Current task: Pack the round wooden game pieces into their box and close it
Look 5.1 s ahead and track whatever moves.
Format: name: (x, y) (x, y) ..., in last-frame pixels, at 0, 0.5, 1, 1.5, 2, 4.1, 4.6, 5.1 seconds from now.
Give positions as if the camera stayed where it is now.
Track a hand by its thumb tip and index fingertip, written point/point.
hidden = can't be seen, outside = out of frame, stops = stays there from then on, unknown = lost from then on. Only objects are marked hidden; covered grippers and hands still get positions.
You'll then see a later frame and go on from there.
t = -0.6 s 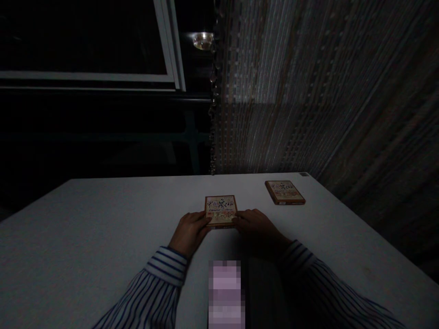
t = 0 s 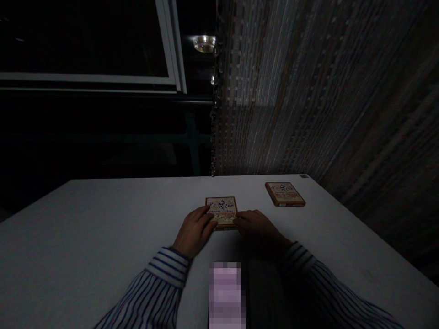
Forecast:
left hand: (214, 223)/(215, 216) (215, 223)/(217, 215) (217, 210)/(217, 199) stops
right hand: (238, 227)/(234, 223) (228, 218)/(225, 202) (226, 217)/(222, 203) (223, 212)/(221, 198) (232, 215)/(229, 203) (237, 213)/(234, 210) stops

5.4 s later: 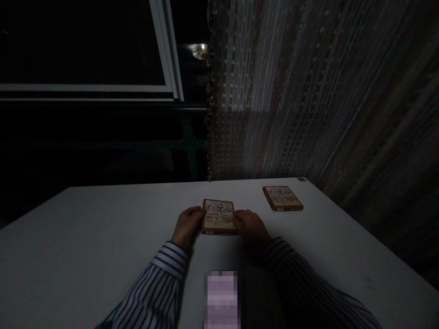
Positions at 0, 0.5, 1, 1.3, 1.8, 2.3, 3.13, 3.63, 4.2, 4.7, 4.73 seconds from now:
flat brown Chinese chess box: (219, 217) (219, 216) (219, 217) (219, 217) (219, 217) (222, 215) (219, 224) (220, 227) (218, 225) (219, 219) (219, 218)
left hand: (207, 210)/(203, 208) (210, 211)/(205, 208) (210, 212)/(211, 210) stops
right hand: (235, 218)/(233, 216) (235, 218)/(232, 216) (235, 218)/(233, 216) (235, 218)/(233, 216) (235, 217)/(233, 213) (238, 208)/(235, 205) (233, 214)/(228, 215) (236, 208)/(230, 218) (231, 216)/(229, 224) stops

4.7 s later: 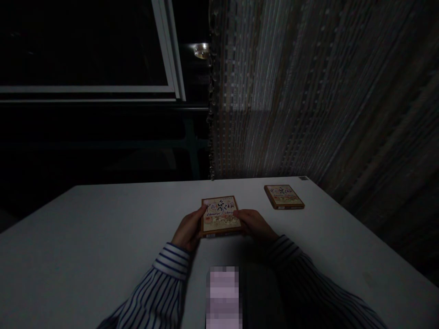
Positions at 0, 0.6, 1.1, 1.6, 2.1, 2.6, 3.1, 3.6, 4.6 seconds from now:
flat brown Chinese chess box: (221, 216) (223, 215) (223, 215) (230, 213) (234, 209) (240, 206) (248, 205) (261, 210) (284, 219)
left hand: (208, 208)/(214, 210) (211, 215)/(213, 214) (209, 211)/(215, 213) (216, 209)/(220, 212) (219, 207)/(221, 206) (224, 203)/(224, 203) (233, 201)/(230, 202) (244, 204)/(243, 207) (272, 213)/(265, 218)
right hand: (234, 212)/(232, 220) (238, 208)/(234, 213) (240, 208)/(235, 212) (248, 206)/(242, 209) (252, 202)/(252, 200) (257, 198)/(258, 198) (265, 199)/(264, 199) unknown

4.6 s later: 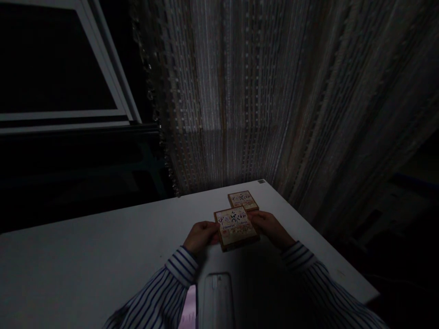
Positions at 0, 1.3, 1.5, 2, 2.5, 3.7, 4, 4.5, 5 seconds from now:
flat brown Chinese chess box: (235, 227) (252, 233) (253, 233) (257, 236) stops
left hand: (223, 224)/(221, 229) (241, 232)/(232, 230) (244, 233)/(234, 233) (249, 234)/(239, 237) (251, 235)/(242, 238) (252, 236)/(244, 238) (249, 237)/(244, 239) stops
right hand: (249, 217)/(247, 218) (266, 223)/(260, 223) (267, 224)/(262, 224) (270, 227)/(265, 227) (270, 227)/(267, 227) (271, 227)/(268, 226) (271, 227)/(268, 227) (272, 226)/(269, 227) (265, 235)/(260, 223)

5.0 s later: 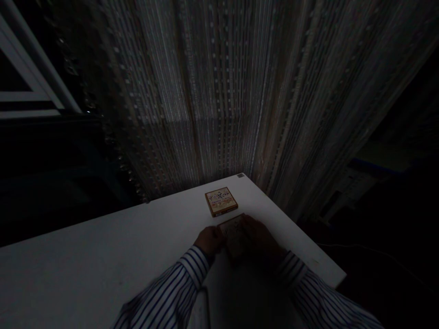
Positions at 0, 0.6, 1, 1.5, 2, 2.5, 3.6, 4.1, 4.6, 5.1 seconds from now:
left hand: (227, 238)/(223, 242) (236, 255)/(231, 226) (236, 255)/(231, 227) (237, 256)/(233, 230) (237, 257)/(231, 230) (238, 256)/(235, 232) (239, 258)/(237, 240) (238, 262)/(231, 239) stops
right hand: (244, 234)/(239, 221) (243, 240)/(237, 225) (240, 237)/(235, 222) (238, 235)/(232, 223) (248, 231)/(241, 220) (252, 246)/(244, 234) (254, 250)/(246, 234) (255, 253)/(250, 232) (254, 252)/(249, 235) (254, 252)/(249, 236)

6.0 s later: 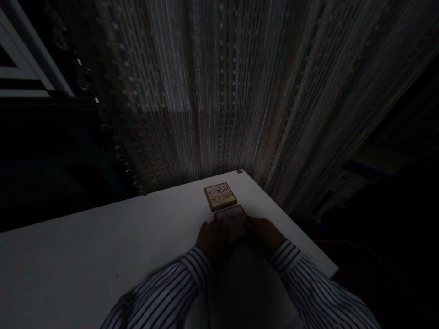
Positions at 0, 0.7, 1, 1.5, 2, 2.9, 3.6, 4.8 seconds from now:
left hand: (232, 245)/(228, 226) (231, 242)/(227, 224) (231, 243)/(227, 223) (230, 243)/(226, 225) (230, 244)/(226, 224) (231, 239)/(227, 218) (232, 234)/(230, 216) (227, 218)/(225, 203)
right hand: (247, 237)/(242, 224) (244, 236)/(241, 222) (245, 236)/(241, 221) (244, 236)/(241, 221) (245, 236)/(241, 221) (239, 225)/(233, 212) (236, 224)/(231, 211) (235, 208)/(229, 198)

